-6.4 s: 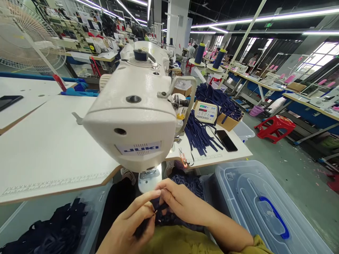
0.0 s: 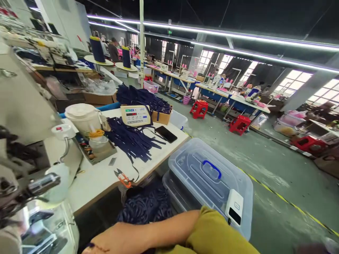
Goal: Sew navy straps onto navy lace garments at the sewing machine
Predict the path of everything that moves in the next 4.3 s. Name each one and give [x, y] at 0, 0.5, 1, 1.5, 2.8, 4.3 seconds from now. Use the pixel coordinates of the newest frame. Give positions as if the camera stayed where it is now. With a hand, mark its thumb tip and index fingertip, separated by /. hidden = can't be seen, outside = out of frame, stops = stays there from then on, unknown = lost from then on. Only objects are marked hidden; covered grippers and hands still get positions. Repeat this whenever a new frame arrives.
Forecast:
navy lace garment: [98, 248] [86, 251] outside outside outside outside
right hand: outside outside/[100, 250] outside [69, 236]/[71, 232] [65, 232]/[62, 236] [68, 228]/[56, 230]

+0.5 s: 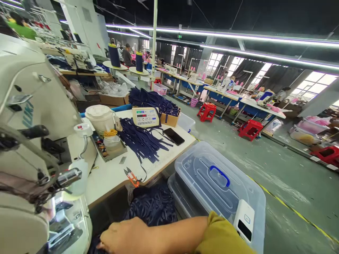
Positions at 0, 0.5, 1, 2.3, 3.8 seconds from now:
navy lace garment: [98, 246] outside outside outside outside
right hand: [99, 250]/[110, 246] outside [85, 229]/[87, 225] [81, 225]/[79, 228] [84, 221]/[75, 222]

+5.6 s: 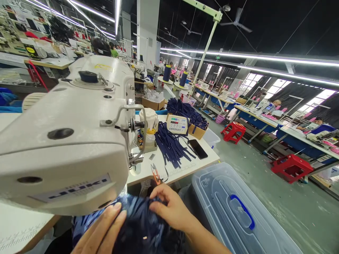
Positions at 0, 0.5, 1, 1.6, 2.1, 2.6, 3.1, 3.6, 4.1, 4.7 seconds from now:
navy lace garment: [135, 226] [128, 232] [121, 239] [113, 246] [119, 246] [123, 244] [123, 243] [125, 240] [123, 237] [125, 233]
short navy strap: hidden hidden [156, 167] [141, 180] [135, 186] [135, 187] [136, 185] [134, 185] hidden hidden
right hand: [147, 211]/[150, 203] [162, 155]/[161, 154] [160, 154]/[159, 160] [128, 194]/[129, 190] [120, 205]/[123, 198] [120, 204]/[122, 200] [124, 201]/[123, 196] [123, 200]/[122, 195] [117, 189]/[113, 192] [118, 187]/[113, 190]

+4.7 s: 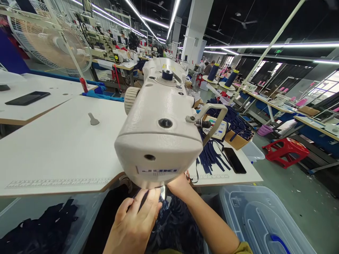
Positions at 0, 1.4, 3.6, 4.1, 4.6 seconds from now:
navy lace garment: [165, 215] [167, 213] hidden [161, 234] [160, 222]

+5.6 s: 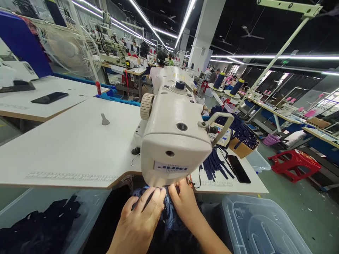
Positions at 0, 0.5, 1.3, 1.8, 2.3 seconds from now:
navy lace garment: [167, 212] [167, 201] [174, 222] [152, 204] [156, 197]
left hand: [161, 207]/[169, 194] [165, 207]/[160, 197] [153, 223]/[162, 201] [125, 208]/[137, 187] [147, 213]/[164, 200]

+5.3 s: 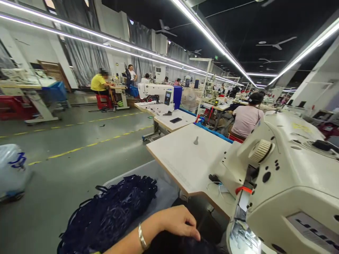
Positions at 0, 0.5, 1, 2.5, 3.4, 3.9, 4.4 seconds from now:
navy lace garment: [188, 246] outside outside outside outside outside outside
left hand: [200, 239]/[190, 235] [156, 189]/[153, 194] [160, 158]/[153, 164] outside outside outside outside

